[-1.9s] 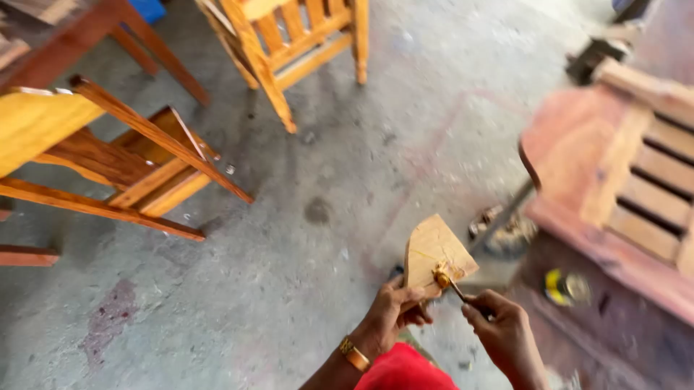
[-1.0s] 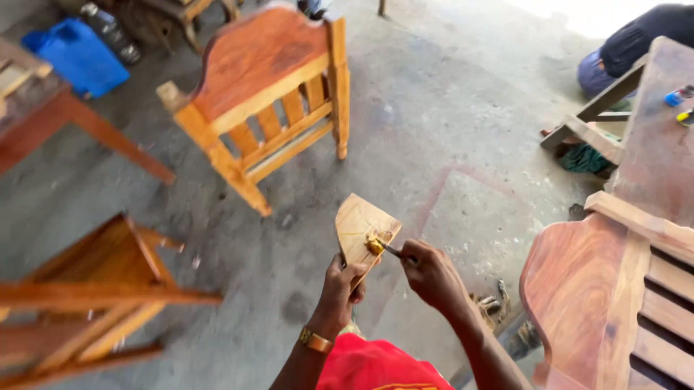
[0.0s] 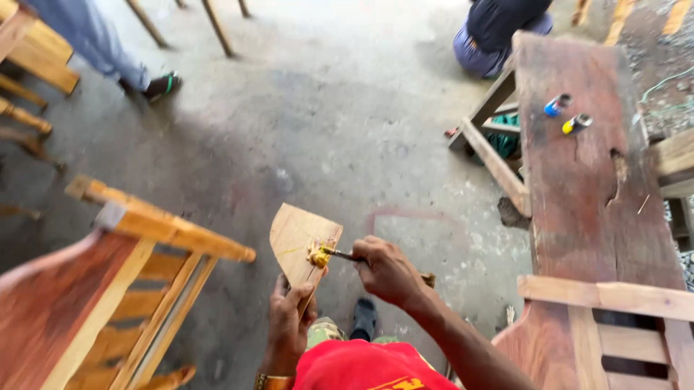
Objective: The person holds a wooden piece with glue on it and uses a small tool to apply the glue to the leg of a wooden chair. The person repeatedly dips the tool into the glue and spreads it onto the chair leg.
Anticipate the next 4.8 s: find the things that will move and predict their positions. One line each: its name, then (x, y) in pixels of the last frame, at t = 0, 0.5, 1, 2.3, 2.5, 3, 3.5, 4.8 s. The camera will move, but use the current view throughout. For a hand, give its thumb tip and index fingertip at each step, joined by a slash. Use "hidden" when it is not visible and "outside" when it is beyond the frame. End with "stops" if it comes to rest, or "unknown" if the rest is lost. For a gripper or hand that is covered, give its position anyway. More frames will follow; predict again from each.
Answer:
curved wooden piece with glue: (303, 246) (320, 188) (338, 111) (338, 21) (342, 28) (342, 34) (335, 39) (343, 60)
small chisel-like tool: (362, 261) (374, 202) (386, 127) (393, 26) (392, 37) (385, 39) (387, 34) (370, 44)
left hand: (309, 284)/(304, 267) (319, 220)/(318, 211) (339, 143)/(335, 136) (343, 52)/(338, 48) (344, 57)/(340, 54) (345, 62)/(340, 59) (340, 66)/(335, 63) (335, 75)/(350, 71)
right hand: (358, 264)/(357, 260) (374, 203)/(370, 205) (384, 130)/(381, 126) (388, 28)/(383, 24) (387, 40)/(381, 36) (380, 43)/(381, 41) (381, 36)/(380, 35) (364, 47)/(362, 39)

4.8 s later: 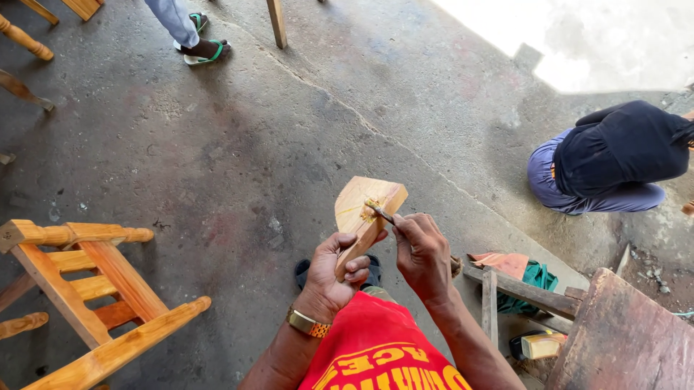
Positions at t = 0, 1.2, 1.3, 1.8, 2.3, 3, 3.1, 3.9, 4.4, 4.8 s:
curved wooden piece with glue: (365, 214) (366, 209) (366, 207) (370, 203) (374, 201) (375, 203) (375, 201) (374, 204) (374, 208) (381, 204)
small chisel-like tool: (403, 230) (421, 244) (424, 242) (433, 239) (435, 242) (441, 235) (439, 244) (434, 245) (438, 239) (437, 245)
left hand: (349, 236)/(370, 225) (355, 244)/(363, 227) (356, 245)/(363, 226) (364, 246)/(364, 225) (366, 246)/(363, 229) (368, 249)/(363, 233) (369, 249)/(364, 233) (363, 243)/(366, 227) (363, 246)/(366, 231) (371, 251)/(369, 232)
right hand: (396, 228)/(396, 220) (421, 245)/(416, 240) (424, 241)/(420, 240) (429, 239)/(426, 229) (430, 244)/(425, 237) (436, 239)/(429, 224) (429, 245)/(420, 231) (424, 249)/(417, 236) (432, 244)/(427, 232) (427, 245)/(427, 235)

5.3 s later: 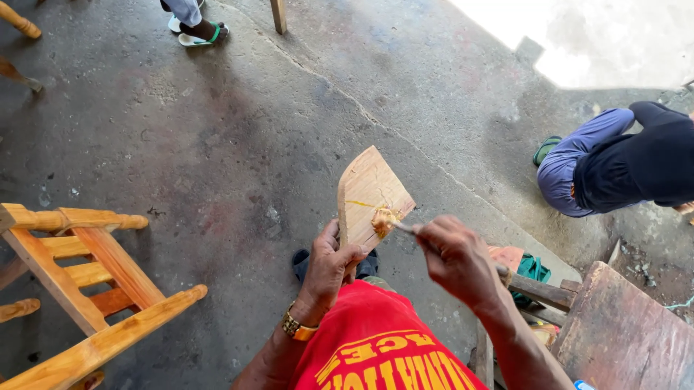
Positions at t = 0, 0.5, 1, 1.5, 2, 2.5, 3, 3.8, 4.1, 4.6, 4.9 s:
small chisel-like tool: (427, 239) (419, 252) (419, 232) (419, 247) (415, 241) (412, 252) (420, 237) (431, 236) stops
right hand: (420, 240)/(416, 232) (410, 250)/(411, 244) (411, 233)/(410, 225) (412, 249)/(410, 239) (412, 236)/(405, 234) (407, 244)/(398, 249) (415, 237)/(412, 229) (415, 236)/(411, 228) (418, 240)/(412, 231) (421, 241)/(410, 229) (416, 243)/(406, 230)

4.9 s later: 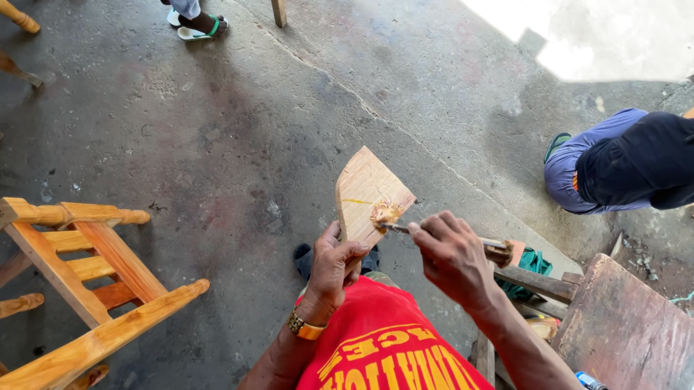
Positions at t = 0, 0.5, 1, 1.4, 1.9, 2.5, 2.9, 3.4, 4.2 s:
curved wooden piece with glue: (370, 197) (369, 199) (370, 198) (371, 199) (369, 197) (308, 210) (272, 233) (246, 355) (223, 385)
small chisel-like tool: (435, 236) (433, 232) (425, 241) (430, 233) (424, 230) (373, 209) (330, 215) (289, 316) (249, 335)
left hand: (362, 246)/(360, 226) (362, 244)/(359, 228) (364, 244)/(361, 228) (368, 246)/(364, 229) (363, 245)/(360, 226) (326, 248)/(320, 237) (300, 265)/(294, 259) (281, 378)/(268, 360) outside/(250, 384)
right hand: (421, 241)/(411, 228) (425, 234)/(420, 226) (416, 243)/(414, 238) (419, 230)/(419, 224) (417, 234)/(414, 231) (365, 212)/(362, 207) (322, 218)/(316, 215) (284, 320)/(278, 318) (253, 342)/(248, 339)

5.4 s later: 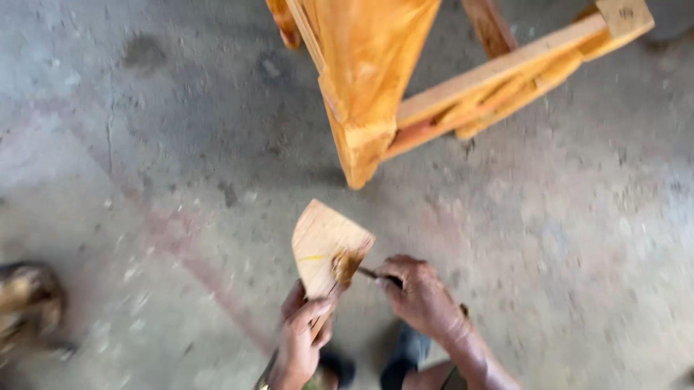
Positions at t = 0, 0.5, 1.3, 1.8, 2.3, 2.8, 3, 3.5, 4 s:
curved wooden piece with glue: (327, 250) (318, 215) (323, 225) (326, 227) (326, 227) (326, 226) stops
small chisel-like tool: (390, 281) (366, 236) (361, 254) (366, 254) (370, 249) (370, 249) (368, 253) (372, 245) (366, 254)
left hand: (323, 297)/(325, 272) (319, 248)/(320, 235) (317, 261)/(320, 249) (321, 263)/(323, 250) (319, 261)/(323, 247) (320, 259)/(324, 244) (316, 259)/(325, 243) (316, 260)/(326, 244) (317, 259)/(318, 248)
right hand: (379, 281)/(378, 272) (359, 240)/(362, 238) (354, 252)/(353, 249) (358, 255)/(358, 251) (362, 252)/(362, 248) (362, 251)/(359, 250) (360, 252)/(358, 249) (365, 247)/(366, 241) (360, 254)/(362, 256)

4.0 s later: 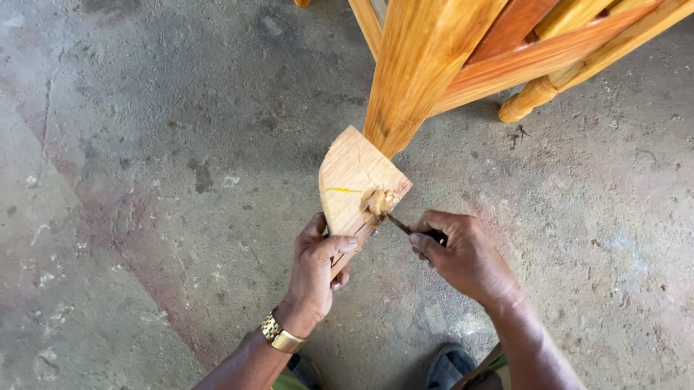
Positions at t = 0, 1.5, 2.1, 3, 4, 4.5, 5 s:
curved wooden piece with glue: (358, 186) (359, 188) (358, 187) (362, 200) (359, 187) (367, 192) (358, 184)
small chisel-like tool: (423, 237) (438, 226) (427, 233) (426, 232) (432, 241) (422, 223) (427, 216)
left hand: (349, 239)/(347, 228) (349, 238)/(357, 216) (349, 238)/(355, 214) (345, 233)/(362, 226) (342, 229)/(358, 210) (346, 230)/(364, 219) (339, 226)/(356, 212)
right hand: (413, 237)/(416, 241) (423, 229)/(425, 220) (420, 230)/(423, 232) (417, 234)/(418, 229) (427, 233)/(423, 244) (416, 224)/(414, 216) (419, 216)/(417, 212)

